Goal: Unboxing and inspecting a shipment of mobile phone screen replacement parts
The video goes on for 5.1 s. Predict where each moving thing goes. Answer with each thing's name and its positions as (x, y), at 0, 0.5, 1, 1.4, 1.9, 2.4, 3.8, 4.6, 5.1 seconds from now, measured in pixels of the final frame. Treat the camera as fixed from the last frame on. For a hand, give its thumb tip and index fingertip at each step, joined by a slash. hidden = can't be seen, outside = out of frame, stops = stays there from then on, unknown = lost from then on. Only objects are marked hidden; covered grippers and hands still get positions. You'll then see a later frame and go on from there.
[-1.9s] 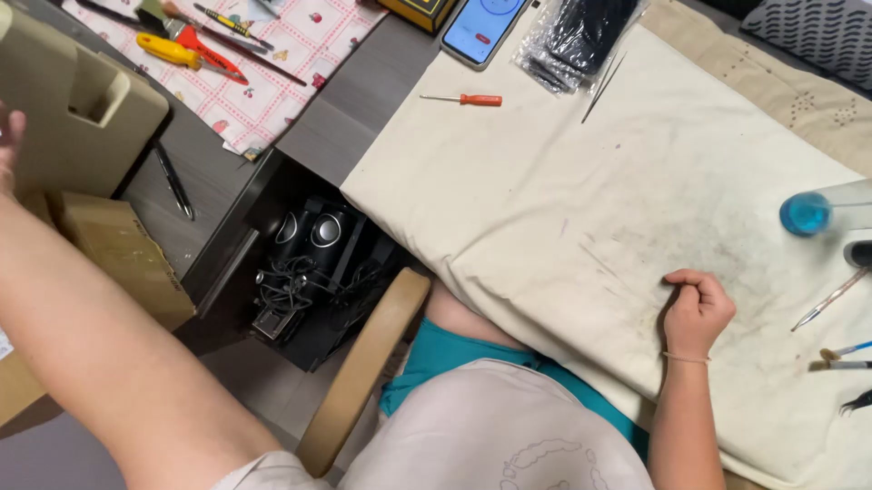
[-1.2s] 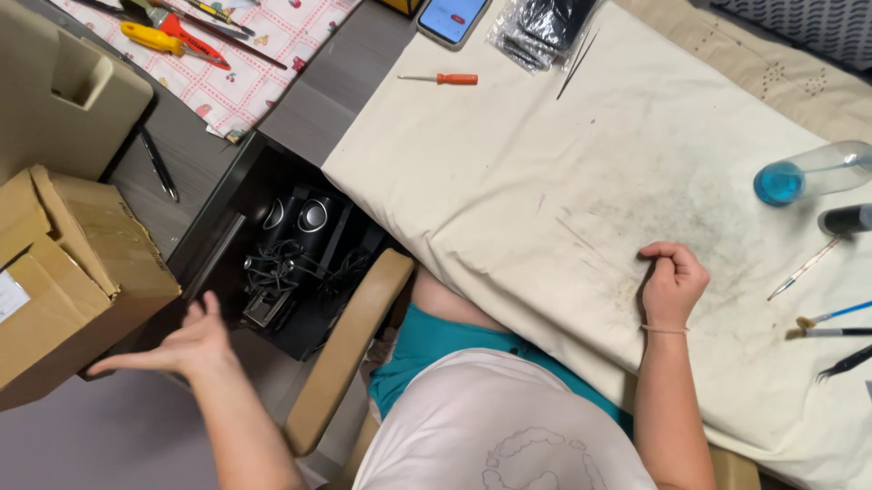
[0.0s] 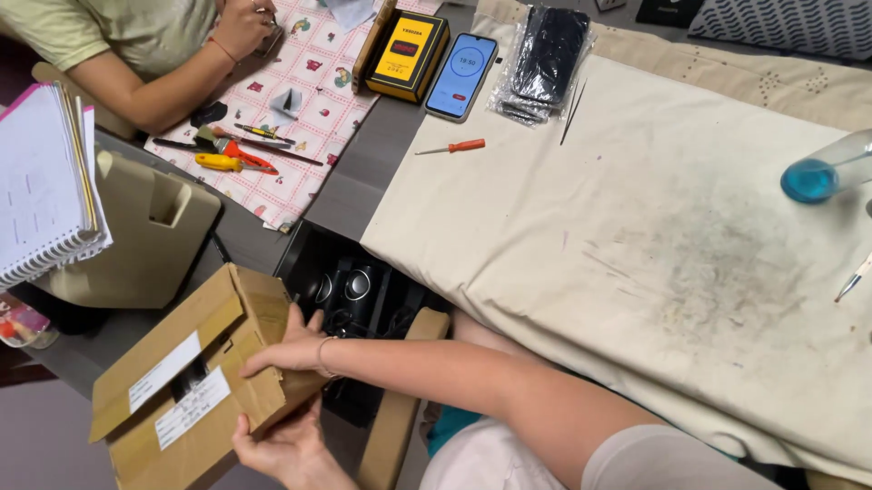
brown cardboard box: (198, 374) (276, 328) (675, 221) (689, 226) (692, 239) (682, 225) (670, 238) (690, 245) (682, 246)
stack of plastic-wrapped phone screens: hidden hidden hidden hidden (759, 210) (759, 210) (759, 210) (759, 210) (698, 223)
left hand: (242, 417)/(244, 391) (356, 382)/(338, 344) (750, 336)/(728, 305) (780, 368)/(809, 379) (579, 197)/(583, 136) (614, 98)/(597, 111) (534, 167)/(531, 168) (633, 222)/(623, 170) (639, 236)/(611, 174)
right hand: (242, 372)/(292, 305) (368, 331)/(385, 252) (763, 312)/(765, 263) (814, 279)/(826, 244) (802, 391)/(765, 377) (757, 387)/(767, 356) (859, 382)/(857, 358) (800, 272)/(804, 280) (647, 165)/(613, 156)

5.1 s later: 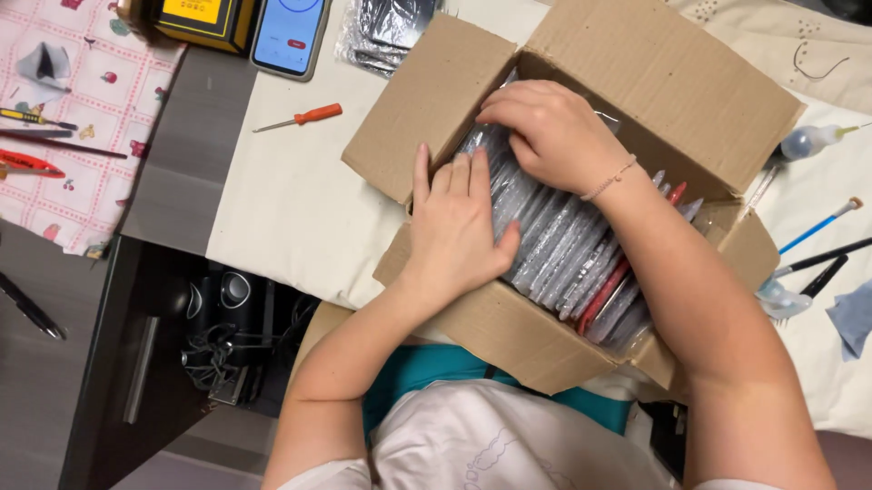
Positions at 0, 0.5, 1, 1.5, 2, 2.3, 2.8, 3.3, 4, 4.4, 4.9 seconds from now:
stack of plastic-wrapped phone screens: (565, 231) (554, 221) (559, 225) (571, 227) (582, 230) (577, 230) (567, 231) (576, 228) (556, 218) (545, 212) (560, 217)
left hand: (517, 224)/(480, 150) (548, 290)/(553, 216) (501, 206)/(489, 163) (477, 219)/(495, 176) (437, 181)/(456, 157) (498, 217)/(474, 205) (513, 206)/(475, 172) (501, 203)/(489, 192) (500, 216)/(495, 178) (477, 194)/(501, 160) (455, 184)/(480, 131)
right hand: (522, 132)/(483, 122) (547, 139)/(522, 138) (552, 167)/(560, 138) (545, 166)/(533, 114) (557, 161)/(556, 171) (565, 171)/(567, 187) (561, 167)/(531, 149) (562, 169)/(541, 102) (580, 178)/(588, 142) (555, 186)/(572, 142) (573, 193)/(553, 184)

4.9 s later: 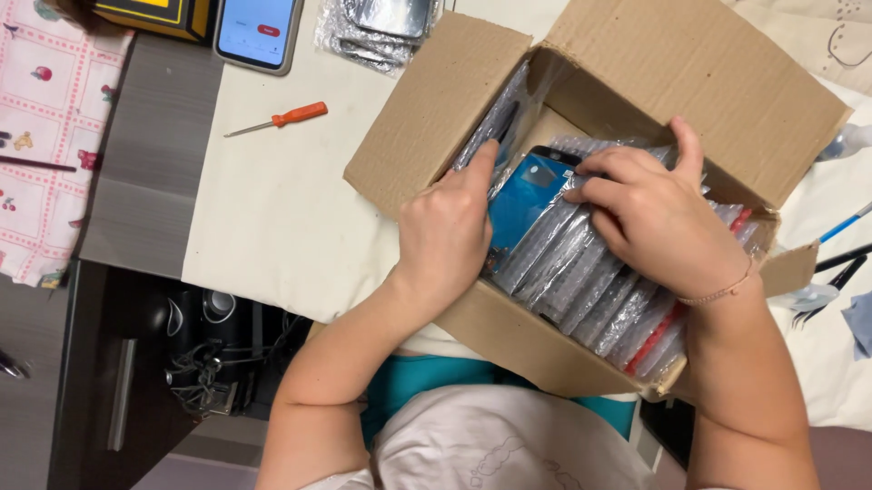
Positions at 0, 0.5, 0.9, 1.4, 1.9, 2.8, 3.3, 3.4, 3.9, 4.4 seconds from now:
left hand: (463, 203)/(490, 144) (507, 177)/(504, 157) (487, 199)/(498, 184) (531, 229)/(500, 204) (526, 236)/(501, 197) (554, 229)/(512, 205) (496, 200)/(490, 185) (482, 203)/(493, 170) (552, 240)/(521, 239) (524, 235)/(511, 230)
right hand: (595, 210)/(572, 200) (594, 209)/(561, 172) (598, 209)/(562, 177) (602, 202)/(561, 135) (597, 202)/(566, 133) (592, 200)/(603, 201) (586, 207)/(568, 195) (588, 207)/(572, 194) (596, 217)/(612, 214) (593, 216)/(591, 208)

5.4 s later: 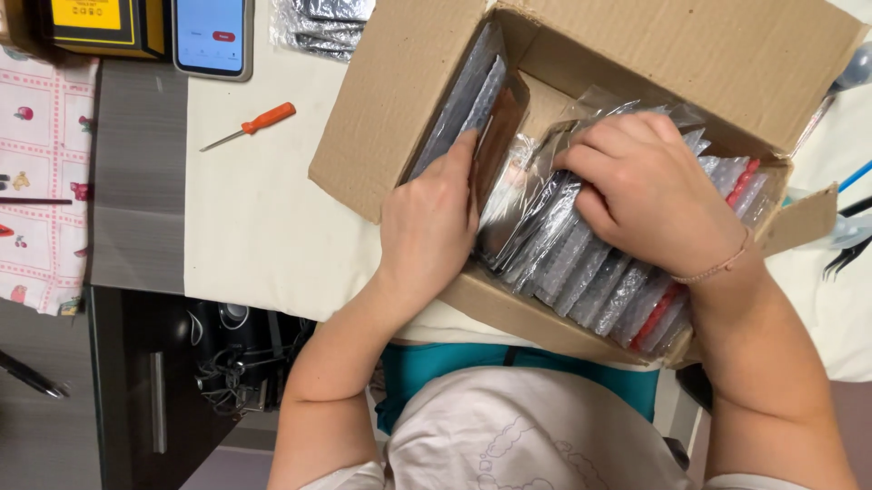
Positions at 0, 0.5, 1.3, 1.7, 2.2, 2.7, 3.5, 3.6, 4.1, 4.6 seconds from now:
dark phone screen with flex cable in clear sleeve: (525, 197) (515, 159) (403, 116) (403, 99) (502, 156) (486, 150) (486, 150) (486, 150) hidden hidden
left hand: (458, 189)/(469, 128) (473, 192)/(468, 190) (440, 191)/(429, 209) (397, 151)/(440, 172) (474, 199)/(460, 200) (538, 238)/(507, 230) (537, 235)/(507, 223) (492, 225)/(494, 237) (484, 195)/(487, 155) (501, 219)/(503, 191)
right hand: (585, 182)/(565, 169) (587, 187)/(569, 175) (588, 187)/(562, 173) (590, 186)/(563, 166) (580, 191)/(578, 184) (585, 198)/(577, 191) (579, 198)/(592, 161) (582, 197)/(597, 158) (582, 190)/(589, 191) (576, 199)/(594, 155)

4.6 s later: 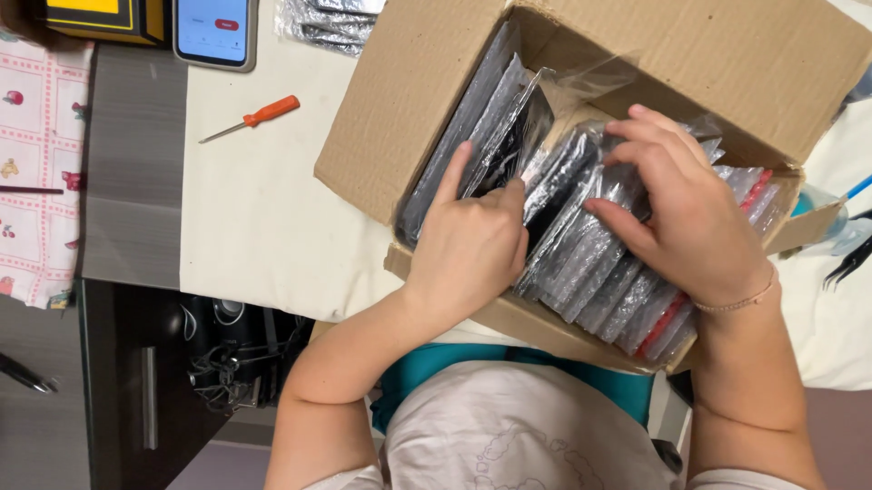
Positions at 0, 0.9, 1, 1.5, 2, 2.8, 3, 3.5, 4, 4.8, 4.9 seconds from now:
left hand: (510, 223)/(514, 195) (480, 174)/(493, 137) (480, 176)/(495, 142) (548, 239)/(524, 211) (513, 198)/(495, 204) (518, 205)/(512, 208) (527, 213)/(511, 217) (480, 210)/(484, 195) (532, 192)/(523, 187) (564, 240)/(525, 232) (562, 245)/(527, 224)
right hand: (589, 205)/(608, 162) (597, 198)/(606, 195) (596, 198)/(605, 195) (597, 197)/(593, 192) (599, 196)/(599, 192) (600, 207)/(561, 184) (605, 212)/(565, 180) (604, 206)/(580, 192) (601, 215)/(565, 174) (606, 196)/(603, 198) (600, 197)/(600, 190)

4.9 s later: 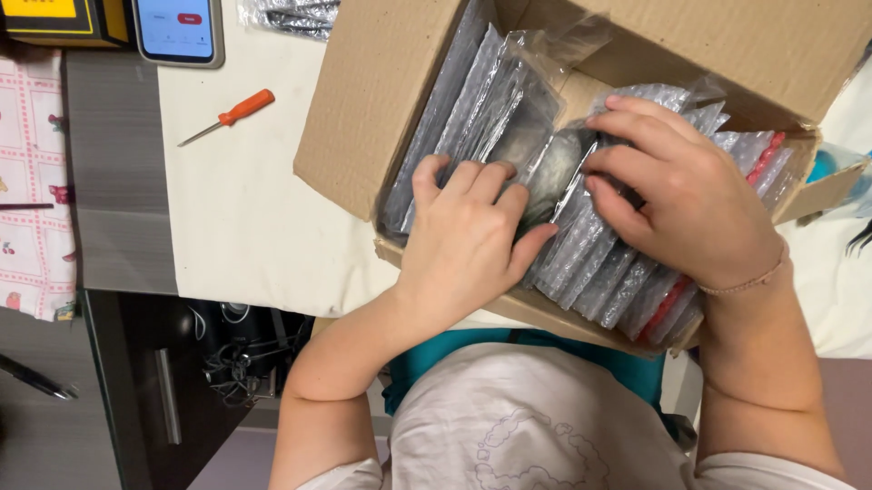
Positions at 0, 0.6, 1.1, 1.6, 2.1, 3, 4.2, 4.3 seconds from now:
left hand: (553, 229)/(514, 209) (525, 216)/(519, 191) (488, 179)/(483, 180) (472, 204)/(477, 192) (549, 213)/(556, 214) (480, 221)/(492, 199) (490, 222)/(510, 180) (492, 208)/(510, 176)
right hand: (590, 176)/(591, 168) (587, 179)/(582, 171) (588, 180)/(575, 170) (589, 178)/(578, 172) (588, 179)/(574, 171) (592, 173)/(578, 167) (612, 172)/(596, 162) (612, 174)/(595, 141)

